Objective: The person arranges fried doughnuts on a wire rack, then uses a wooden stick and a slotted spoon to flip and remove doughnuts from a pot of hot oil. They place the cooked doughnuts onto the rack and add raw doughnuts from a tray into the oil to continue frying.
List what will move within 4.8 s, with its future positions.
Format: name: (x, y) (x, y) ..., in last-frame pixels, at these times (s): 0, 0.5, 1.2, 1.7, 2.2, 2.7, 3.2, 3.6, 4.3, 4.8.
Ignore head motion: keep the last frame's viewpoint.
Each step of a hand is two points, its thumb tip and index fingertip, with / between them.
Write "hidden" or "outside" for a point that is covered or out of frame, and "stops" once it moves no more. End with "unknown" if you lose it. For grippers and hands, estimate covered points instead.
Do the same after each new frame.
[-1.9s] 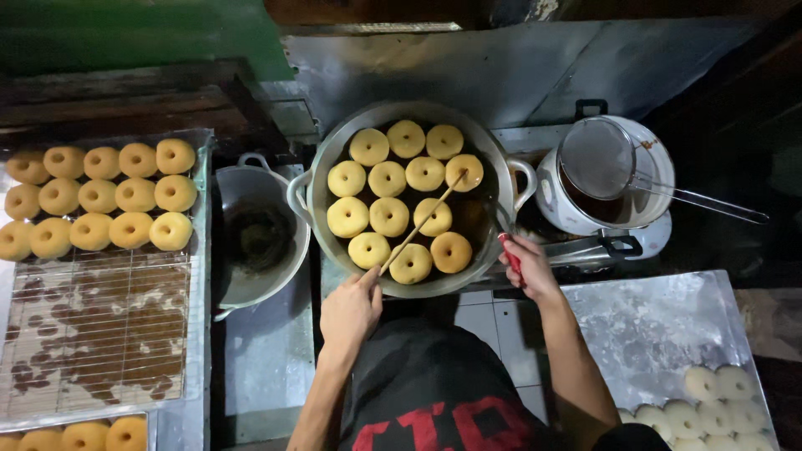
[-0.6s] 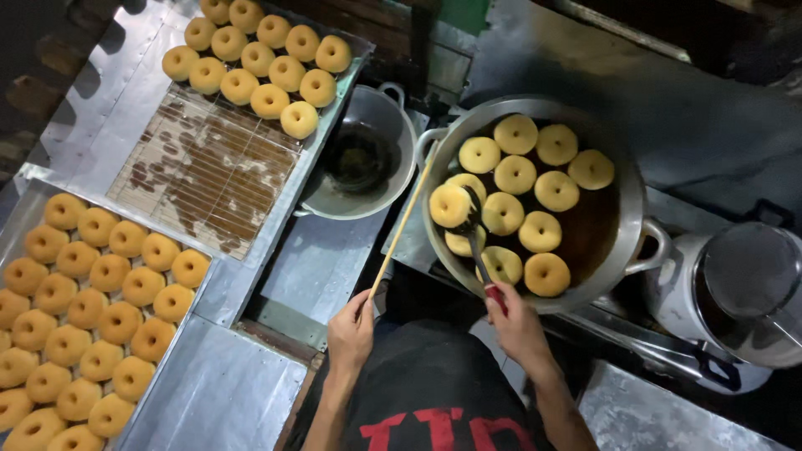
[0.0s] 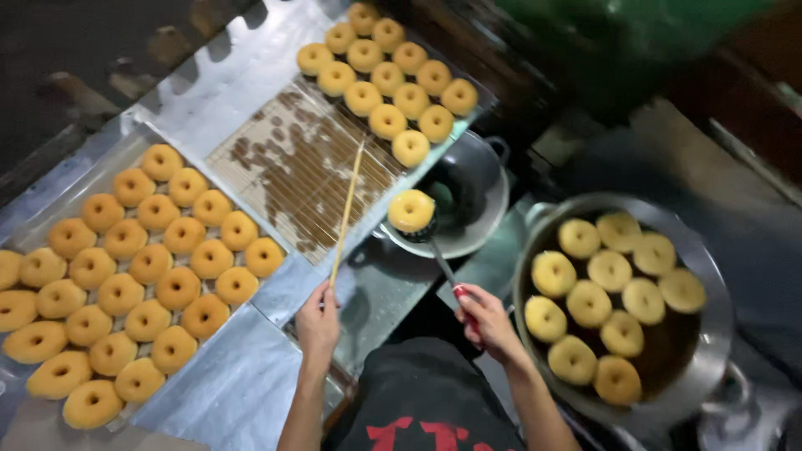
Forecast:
wooden stick: (347, 213) (278, 148) (252, 113) (262, 129) (521, 212) (607, 293) (611, 299) (567, 259) (505, 276) (499, 274)
black slotted spoon with red handle: (441, 261) (346, 171) (323, 131) (356, 154) (618, 277) (713, 328) (660, 350) (653, 331) (560, 318) (558, 333)
fried doughnut: (411, 210) (317, 114) (289, 80) stops
fried doughnut: (682, 289) (682, 289) (682, 289) (682, 289) (682, 289) (682, 289) (672, 284) (643, 253) (541, 259) (540, 268)
left hand: (327, 292)/(328, 284) (273, 208)/(276, 205) (252, 166)/(259, 165) (262, 194)/(264, 190) (441, 266)/(452, 253) (539, 310)/(539, 301) (539, 320)/(538, 310) (500, 302)/(501, 292) (448, 342)/(451, 327) (443, 342)/(447, 328)
right hand: (462, 298)/(454, 286) (362, 190)/(359, 189) (334, 144)/(335, 147) (372, 179)/(370, 178) (598, 327)/(601, 315) (680, 365)/(701, 360) (658, 371)/(653, 362) (652, 373)/(649, 357) (558, 364)/(558, 349) (568, 382)/(561, 362)

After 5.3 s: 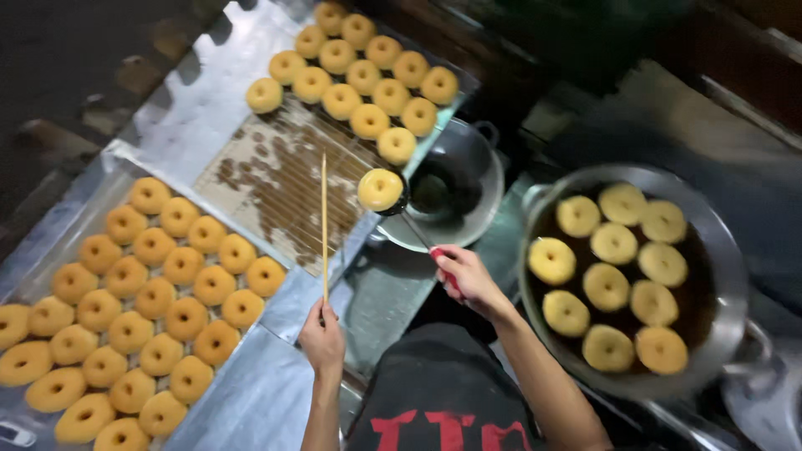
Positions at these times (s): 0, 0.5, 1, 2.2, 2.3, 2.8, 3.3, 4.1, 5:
wooden stick: (325, 231) (279, 212) (277, 190) (576, 242) (596, 247) (571, 255) (572, 254) (560, 241) (514, 248)
black slotted spoon with red handle: (417, 233) (338, 179) (330, 163) (701, 281) (708, 278) (658, 275) (636, 284) (617, 274) (579, 298)
fried doughnut: (380, 189) (280, 121) (286, 115) stops
fried doughnut: (663, 222) (663, 222) (663, 222) (663, 222) (663, 222) (639, 222) (631, 223) (618, 202) (556, 233)
left hand: (325, 306)/(328, 301) (288, 280)/(289, 273) (290, 256)/(291, 251) (510, 283)/(510, 275) (526, 289)/(521, 280) (511, 302)/(508, 293) (510, 301)/(509, 293) (498, 294)/(497, 286) (457, 315)/(459, 304)
right hand: (439, 257)/(429, 252) (355, 196)/(349, 197) (345, 178)/(346, 178) (688, 319)/(688, 309) (694, 308)/(692, 303) (653, 298)/(653, 295) (640, 309)/(636, 300) (620, 292)/(612, 284) (579, 334)/(574, 321)

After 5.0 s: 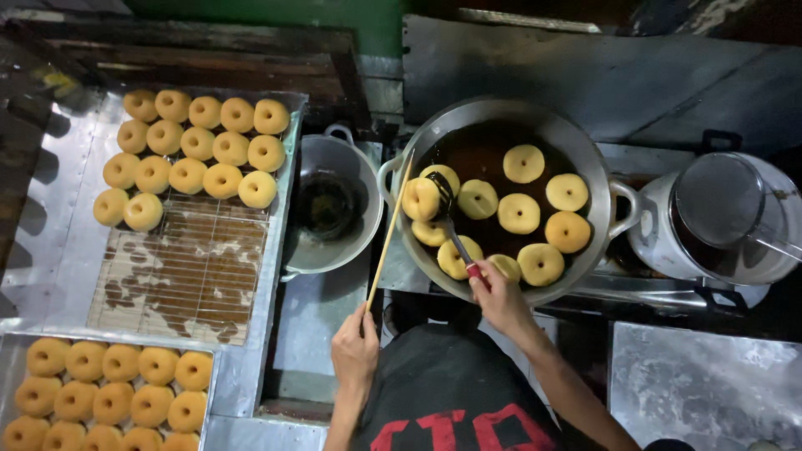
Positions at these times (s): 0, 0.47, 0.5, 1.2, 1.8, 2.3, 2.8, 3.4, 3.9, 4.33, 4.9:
wooden stick: (390, 231) (366, 238) (355, 242) (201, 315) (199, 306) (239, 237) (389, 221) (398, 239) (398, 245) (303, 262) (210, 308)
black slotted spoon with red handle: (460, 246) (449, 270) (441, 269) (236, 249) (239, 246) (321, 221) (477, 230) (465, 246) (461, 267) (397, 249) (266, 249)
fried doughnut: (421, 198) (405, 225) (396, 227) (197, 220) (176, 210) stops
fried doughnut: (440, 180) (440, 180) (440, 180) (440, 180) (440, 180) (440, 180) (440, 180) (424, 201) (423, 219) (347, 202) (211, 216)
left hand: (367, 316)/(368, 305) (354, 330)/(356, 317) (349, 331)/(351, 318) (234, 375)/(236, 365) (233, 365)/(234, 356) (254, 332)/(252, 319) (360, 304)/(360, 293) (374, 320)/(375, 310) (374, 336)/(374, 322) (315, 351)/(315, 337) (248, 380)/(253, 368)
right hand: (471, 277)/(468, 267) (477, 305)/(468, 291) (473, 305)/(463, 292) (257, 260)/(253, 261) (261, 253)/(261, 257) (351, 256)/(345, 248) (485, 269)/(491, 253) (484, 275)/(480, 265) (481, 306)/(478, 291) (427, 283)/(419, 274) (288, 260)/(285, 260)

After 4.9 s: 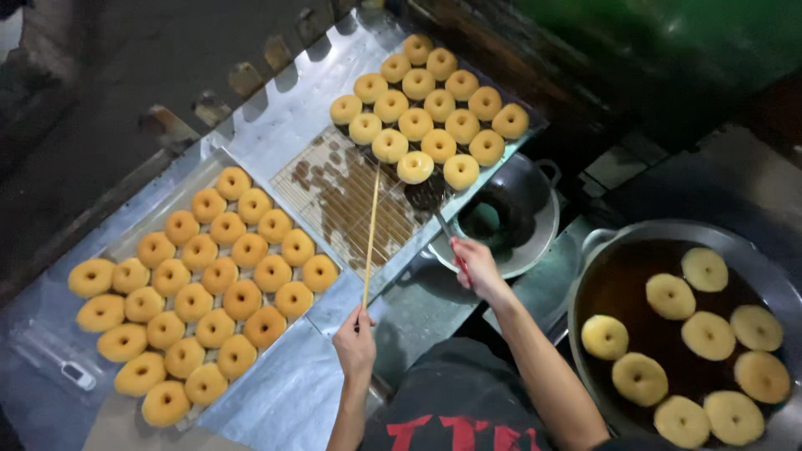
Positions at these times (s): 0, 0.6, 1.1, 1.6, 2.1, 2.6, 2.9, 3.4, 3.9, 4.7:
wooden stick: (371, 237) (403, 234) (574, 326) (568, 362) (571, 364) (559, 346) (466, 297) (374, 274) (433, 272) (584, 394)
black slotted spoon with red handle: (442, 223) (464, 242) (657, 382) (647, 412) (634, 420) (625, 414) (552, 341) (466, 257) (514, 275) outside
fried doughnut: (604, 337) (604, 337) (604, 337) (597, 344) (594, 346) (592, 338) (522, 275) (437, 187) stops
left hand: (362, 313)/(366, 306) (386, 313)/(396, 322) (506, 398)/(513, 386) (510, 446)/(516, 431) (516, 443)/(520, 431) (508, 425)/(511, 412) (431, 380)/(438, 370) (357, 350)/(360, 339) (399, 346)/(406, 341) (519, 434)/(518, 423)
right hand: (454, 244)/(448, 242) (481, 268)/(471, 264) (664, 444)/(660, 419) outside/(646, 442) outside/(643, 449) outside/(635, 450) (574, 391)/(560, 372) (477, 280)/(469, 276) (528, 320)/(521, 310) outside

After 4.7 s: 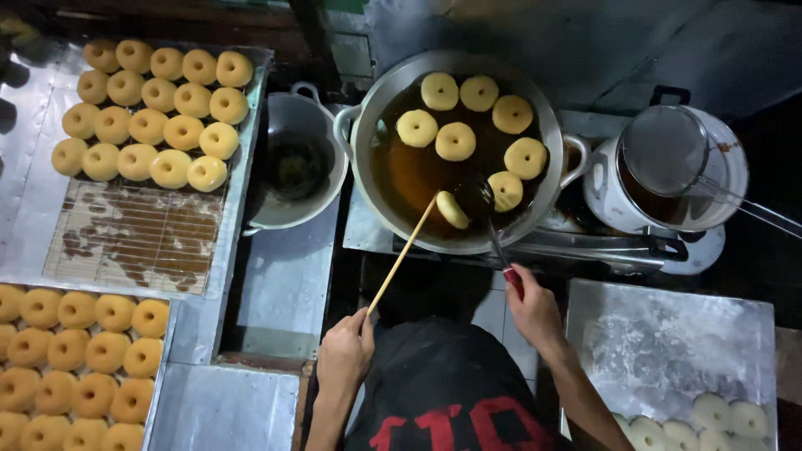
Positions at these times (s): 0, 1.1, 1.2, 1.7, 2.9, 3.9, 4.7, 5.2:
wooden stick: (402, 254) (311, 231) (269, 229) (126, 278) (32, 250) (427, 222) (451, 245) (423, 238)
black slotted spoon with red handle: (496, 242) (406, 220) (370, 217) (202, 243) (136, 219) (549, 209) (542, 224) (506, 245)
fried doughnut: (451, 209) (365, 176) (326, 179) (163, 233) (63, 193) stops
fried doughnut: (504, 190) (504, 190) (504, 190) (504, 190) (504, 190) (504, 190) (509, 194) (464, 217)
left hand: (369, 321)/(370, 313) (303, 320)/(305, 307) (271, 322)/(281, 314) (162, 334)/(172, 328) (77, 296)/(89, 290) (380, 280)/(386, 276) (414, 312)/(416, 306) (397, 319)/(400, 309)
right hand: (508, 284)/(512, 265) (430, 252)/(422, 241) (399, 248)/(393, 239) (232, 254)/(229, 256) (160, 224)/(165, 224) (556, 258)/(565, 240) (556, 255)/(554, 241) (540, 271)/(528, 257)

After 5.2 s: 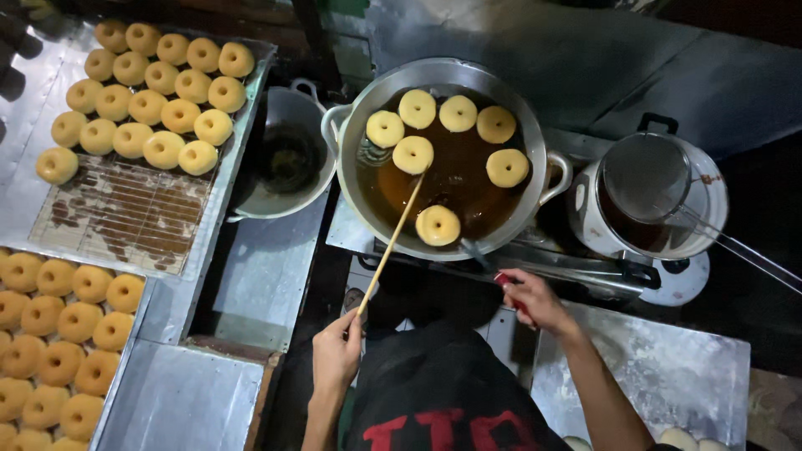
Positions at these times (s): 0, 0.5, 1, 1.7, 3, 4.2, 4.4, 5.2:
wooden stick: (392, 242) (370, 240) (332, 232) (117, 275) (199, 147) (402, 208) (373, 207) (289, 202)
black slotted spoon with red handle: (479, 258) (461, 263) (437, 259) (202, 234) (274, 147) (499, 232) (475, 233) (402, 235)
fried doughnut: (437, 225) (415, 233) (393, 224) (175, 217) (85, 172) stops
fried doughnut: (508, 168) (508, 168) (508, 168) (508, 168) (508, 168) (461, 181) (429, 190) (371, 195)
left hand: (357, 320)/(362, 310) (344, 325)/(348, 314) (311, 322)/(317, 312) (160, 332)/(176, 327) (205, 254)/(213, 239) (362, 283)/(367, 272) (342, 282)/(349, 274) (272, 288)/(282, 278)
right hand: (508, 287)/(499, 273) (494, 300)/(485, 277) (469, 290)/(460, 283) (227, 244)/(226, 245) (298, 188)/(299, 174) (521, 264)/(510, 256) (503, 264)/(494, 251) (430, 270)/(421, 260)

